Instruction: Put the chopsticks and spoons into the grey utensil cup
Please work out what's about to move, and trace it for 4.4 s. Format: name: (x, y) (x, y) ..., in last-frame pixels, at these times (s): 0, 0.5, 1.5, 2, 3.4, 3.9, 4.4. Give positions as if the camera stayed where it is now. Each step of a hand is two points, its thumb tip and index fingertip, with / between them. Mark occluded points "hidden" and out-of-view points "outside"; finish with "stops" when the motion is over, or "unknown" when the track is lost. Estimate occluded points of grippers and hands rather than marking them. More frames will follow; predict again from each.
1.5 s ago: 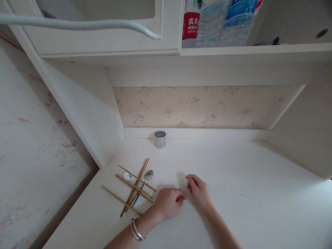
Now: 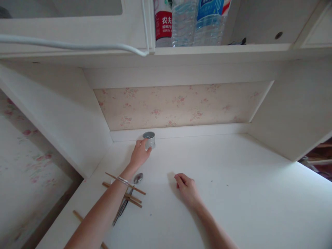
grey utensil cup: (149, 140) (153, 143) (173, 176) stops
light wooden chopstick: (79, 217) (79, 217) (79, 217) (91, 238) (166, 155) (167, 159) (165, 159)
left hand: (150, 147)/(148, 140) (152, 142)/(151, 140) (158, 192)/(156, 182) (93, 222)/(88, 236) (165, 153)/(166, 154) (168, 161)/(170, 162) (176, 187)/(164, 166)

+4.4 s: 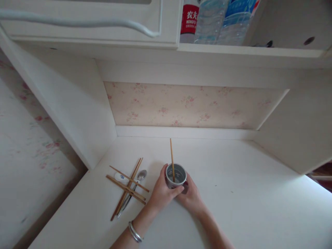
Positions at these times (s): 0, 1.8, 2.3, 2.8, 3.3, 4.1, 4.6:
light wooden chopstick: (129, 178) (166, 154) (203, 156) (189, 160) (187, 164) (185, 164) (184, 164)
right hand: (175, 190)/(177, 170) (158, 175)/(155, 174) (194, 165)/(194, 162) (185, 168)/(184, 168) (186, 167)/(184, 168) (186, 168)/(183, 168) (186, 168)/(182, 169)

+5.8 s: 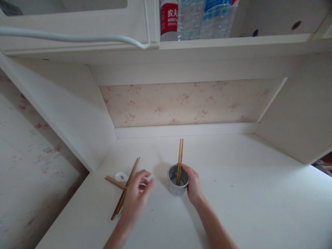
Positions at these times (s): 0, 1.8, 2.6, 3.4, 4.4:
light wooden chopstick: (118, 183) (123, 182) (163, 146) (176, 161) (175, 162)
left hand: (151, 180)/(149, 175) (124, 174)/(123, 183) (164, 147)/(163, 145) (177, 163)/(177, 165) (183, 196)/(173, 167)

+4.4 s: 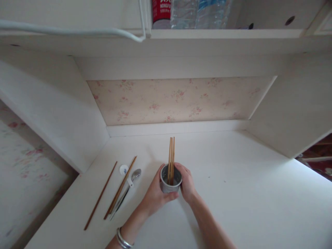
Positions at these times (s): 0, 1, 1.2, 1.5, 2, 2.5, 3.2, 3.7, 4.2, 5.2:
dark wooden chopstick: (101, 196) (87, 198) (94, 197) (97, 197) (87, 182) (186, 155) (176, 160) (181, 159) (185, 159) (176, 160)
right hand: (175, 165)/(170, 167) (89, 199)/(92, 193) (89, 199)/(96, 190) (92, 201)/(96, 190) (93, 192)/(80, 185) (184, 164)/(186, 158) (177, 169)/(174, 164) (179, 167)/(179, 158) (184, 165)/(188, 154) (176, 168)/(174, 165)

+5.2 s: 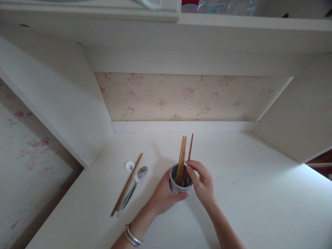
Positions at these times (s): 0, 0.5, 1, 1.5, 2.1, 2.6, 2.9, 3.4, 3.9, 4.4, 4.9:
light wooden chopstick: (129, 183) (129, 183) (129, 183) (129, 183) (130, 182) (133, 173) (166, 142) (176, 158) stops
left hand: (188, 196)/(180, 167) (188, 196)/(180, 166) (190, 196)/(181, 167) (188, 205)/(175, 167) (135, 174)/(132, 177) (138, 165)/(137, 169) (167, 141)/(165, 140) (178, 159)/(177, 159) (179, 164)/(179, 162) (183, 168)/(181, 161) (192, 191)/(179, 164)

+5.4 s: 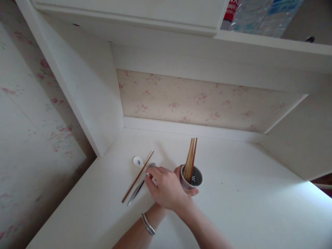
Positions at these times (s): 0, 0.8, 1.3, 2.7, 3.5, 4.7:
dark wooden chopstick: (138, 177) (135, 175) (213, 147) (197, 160) stops
long metal spoon: (141, 184) (141, 184) (141, 184) (141, 184) (154, 183) (187, 160)
left hand: (198, 189)/(188, 169) (199, 192)/(189, 167) (200, 192)/(191, 167) (200, 194)/(187, 166) (154, 183)/(152, 188) (189, 154)/(186, 157)
right hand: (149, 178)/(146, 176) (134, 173)/(134, 177) (206, 155)/(207, 150) (198, 167)/(191, 167) stops

